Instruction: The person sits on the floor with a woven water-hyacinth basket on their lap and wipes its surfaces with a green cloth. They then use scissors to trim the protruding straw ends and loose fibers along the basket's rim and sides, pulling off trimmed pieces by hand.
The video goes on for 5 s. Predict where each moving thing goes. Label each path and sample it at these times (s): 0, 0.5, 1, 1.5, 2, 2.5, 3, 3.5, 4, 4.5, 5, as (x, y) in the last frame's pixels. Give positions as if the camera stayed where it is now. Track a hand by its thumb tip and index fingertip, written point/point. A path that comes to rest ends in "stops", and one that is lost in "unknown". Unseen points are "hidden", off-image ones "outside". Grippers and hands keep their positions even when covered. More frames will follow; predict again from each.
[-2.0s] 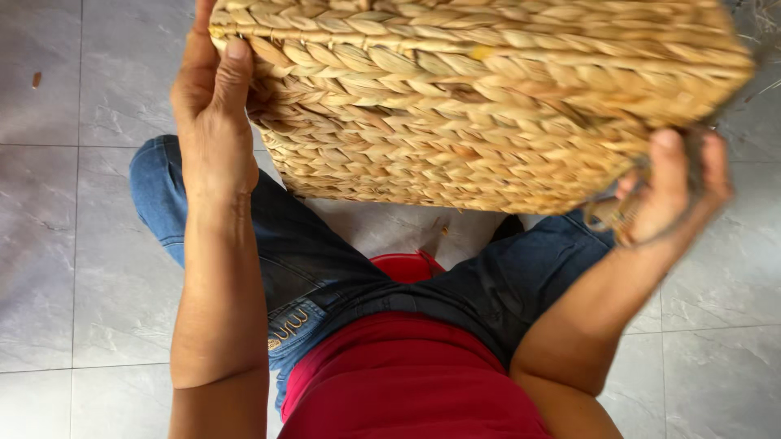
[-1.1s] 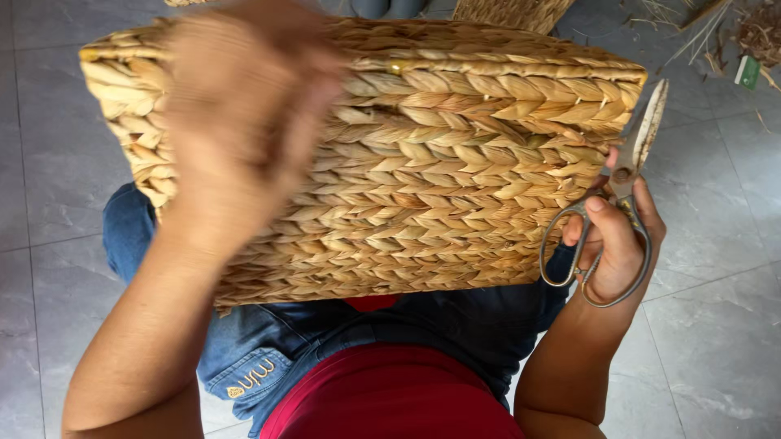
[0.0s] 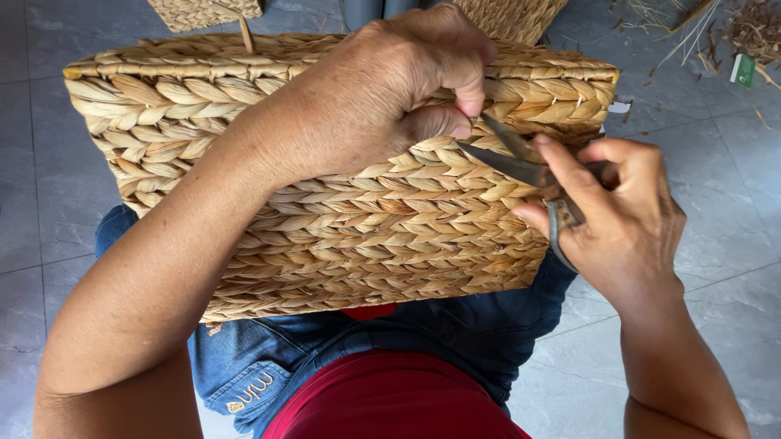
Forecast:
woven water-hyacinth basket: (348, 177) (359, 179) (366, 183) (351, 175) (383, 172) (387, 180) (339, 203) (330, 193) (327, 194) (324, 187) (337, 192)
metal scissors: (549, 180) (531, 174) (598, 181) (604, 182) (601, 185) (596, 184) (580, 186) (580, 189) (569, 189) (563, 187) (575, 199)
left hand: (469, 130)/(467, 108) (489, 126)/(488, 111) (451, 27)/(447, 20) (493, 105)/(500, 56) (426, 102)/(423, 21) (200, 139)/(231, 132) (167, 210)/(209, 194) (167, 201)/(215, 183) (153, 221)/(194, 203) (299, 154)/(315, 143) (494, 151)/(489, 141)
right hand: (516, 215)/(544, 145) (507, 199)/(522, 135) (559, 222)/(599, 152) (576, 203)/(594, 164) (573, 190)/(584, 157) (570, 194)/(583, 163) (552, 196)/(565, 167) (549, 201)/(561, 172) (539, 200)/(550, 168) (537, 203)/(542, 166) (539, 217)/(571, 173)

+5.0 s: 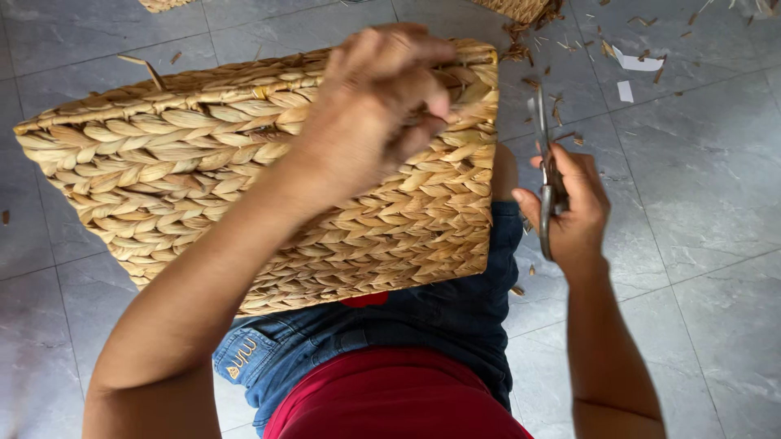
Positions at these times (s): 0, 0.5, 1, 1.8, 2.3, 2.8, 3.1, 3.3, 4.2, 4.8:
woven water-hyacinth basket: (287, 173) (276, 181) (275, 180) (276, 173) (271, 175) (276, 176) (305, 174) (318, 169) (300, 173) (289, 172)
metal scissors: (547, 168) (503, 144) (497, 140) (542, 198) (527, 191) (528, 192) (604, 183) (594, 154) (444, 139) (508, 113)
left hand: (449, 124)/(439, 113) (416, 118)/(413, 108) (441, 42)/(447, 39) (432, 150)/(441, 135) (449, 170)/(470, 149) (479, 224)/(495, 218) (446, 239)/(463, 197) (442, 243)/(454, 207) (322, 117)/(312, 97) (341, 236)/(345, 235)
right hand: (511, 188)/(543, 141) (523, 141)/(470, 108) (518, 141)/(491, 111) (531, 199)/(537, 173) (552, 188)/(516, 167) (522, 209)/(527, 168) (559, 203)/(594, 151) (563, 189)/(600, 139) (452, 164)/(423, 118) (486, 151)/(490, 84)

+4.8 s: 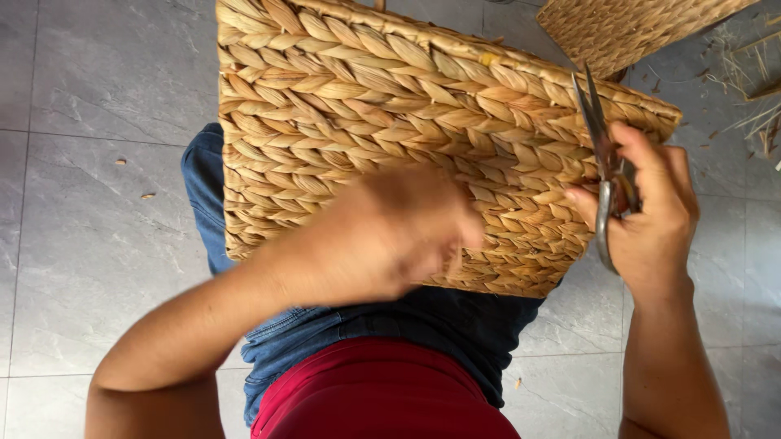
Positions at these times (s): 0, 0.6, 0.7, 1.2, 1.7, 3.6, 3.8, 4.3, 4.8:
woven water-hyacinth basket: (421, 146) (442, 141) (445, 141) (455, 141) (450, 141) (462, 139) stops
metal scissors: (607, 168) (539, 172) (514, 166) (461, 142) (507, 144) (512, 105) (501, 135) (462, 145) (454, 151)
left hand: (442, 226)/(456, 228) (402, 105)/(388, 91) (382, 103)/(376, 85) (378, 98)/(374, 84) (301, 73)/(312, 60) (221, 51)/(177, 16) (327, 113)/(324, 99) (342, 99)/(335, 91) (337, 89)/(328, 70)
right hand: (564, 192)/(608, 137) (521, 203)/(544, 149) (499, 195)/(513, 141) (467, 165)/(444, 114) (481, 177)/(489, 110) (494, 146)/(512, 81) (487, 167)/(500, 112) (470, 175)/(454, 130) (491, 178)/(453, 140)

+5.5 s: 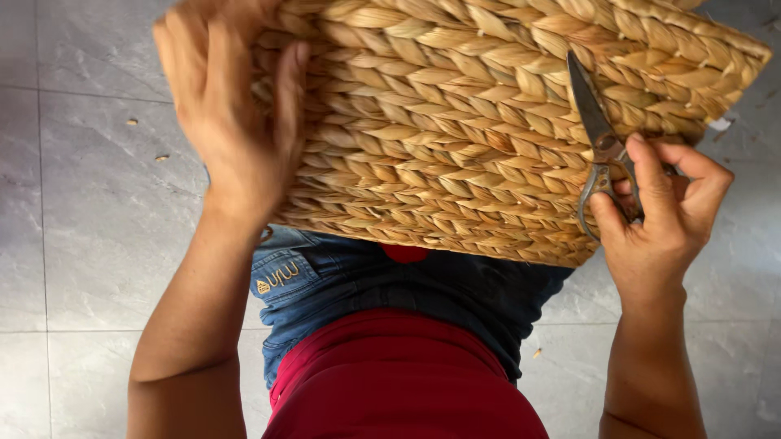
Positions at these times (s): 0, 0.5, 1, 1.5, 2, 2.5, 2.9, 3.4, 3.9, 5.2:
woven water-hyacinth basket: (470, 122) (456, 126) (455, 129) (465, 139) (467, 129) (466, 127) (448, 127) (411, 124) (389, 121) (411, 138)
metal scissors: (607, 149) (555, 199) (540, 190) (617, 194) (504, 235) (442, 231) (430, 242) (575, 244) (552, 244) (562, 258)
left hand: (302, 61)/(280, 29) (452, 163)/(451, 142) (470, 149)/(471, 139) (154, 91)/(137, 69) (377, 220)/(375, 202) (365, 203)/(358, 196) (335, 181)/(327, 177) (478, 209)/(495, 190) (500, 190)/(500, 180) (372, 192)/(373, 187)
right hand: (608, 181)/(628, 148) (561, 233)/(581, 188) (551, 225)/(556, 181) (595, 218)/(635, 189) (508, 263)/(524, 225) (465, 264)/(456, 223) (452, 274)/(444, 235) (558, 269)/(596, 239) (552, 272)/(572, 237) (542, 280)/(578, 246)

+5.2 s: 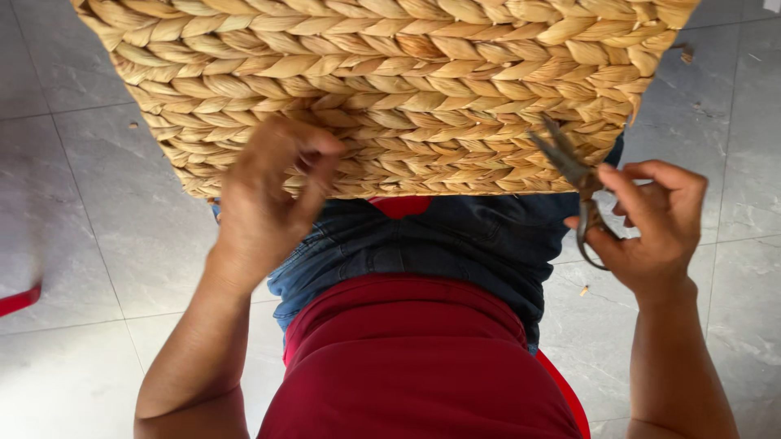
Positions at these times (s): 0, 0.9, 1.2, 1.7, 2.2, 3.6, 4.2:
woven water-hyacinth basket: (384, 79) (409, 77) (390, 78) (434, 66) (450, 37) outside outside
metal scissors: (586, 183) (472, 204) (468, 214) (516, 202) (378, 206) (358, 206) (533, 145)
left hand: (338, 149)/(334, 143) (390, 189)/(385, 185) (379, 173)/(370, 172) (163, 206)/(134, 191) (270, 187)/(279, 187) (241, 194)/(219, 175) outside
right hand: (566, 211)/(602, 166) (498, 231)/(475, 198) (497, 243)/(478, 210) (509, 235)/(527, 185) (394, 246)/(375, 196) (379, 242)/(356, 200) (518, 190)/(544, 118)

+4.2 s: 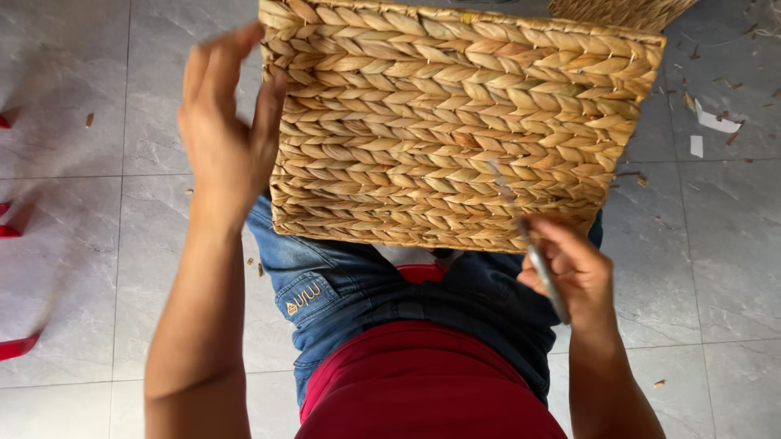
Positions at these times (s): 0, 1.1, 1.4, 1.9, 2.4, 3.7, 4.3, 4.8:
woven water-hyacinth basket: (445, 128) (437, 157) (441, 156) (490, 104) (430, 171) stops
metal scissors: (528, 238) (637, 208) (657, 212) (663, 235) (557, 230) (422, 230) (505, 219) (483, 208)
left hand: (273, 83)/(255, 49) (208, 108)/(212, 80) (199, 121)/(224, 98) (271, 153)/(287, 150) (317, 191)/(321, 170) (370, 178)/(368, 181) (452, 185)/(449, 175) (445, 176)/(442, 175)
right hand: (519, 274)/(536, 218) (626, 219)/(630, 188) (633, 230)/(651, 196) (687, 209)/(682, 197) (545, 228)/(549, 219) (443, 261)/(423, 218) (498, 248)/(509, 206) (486, 236)/(488, 197)

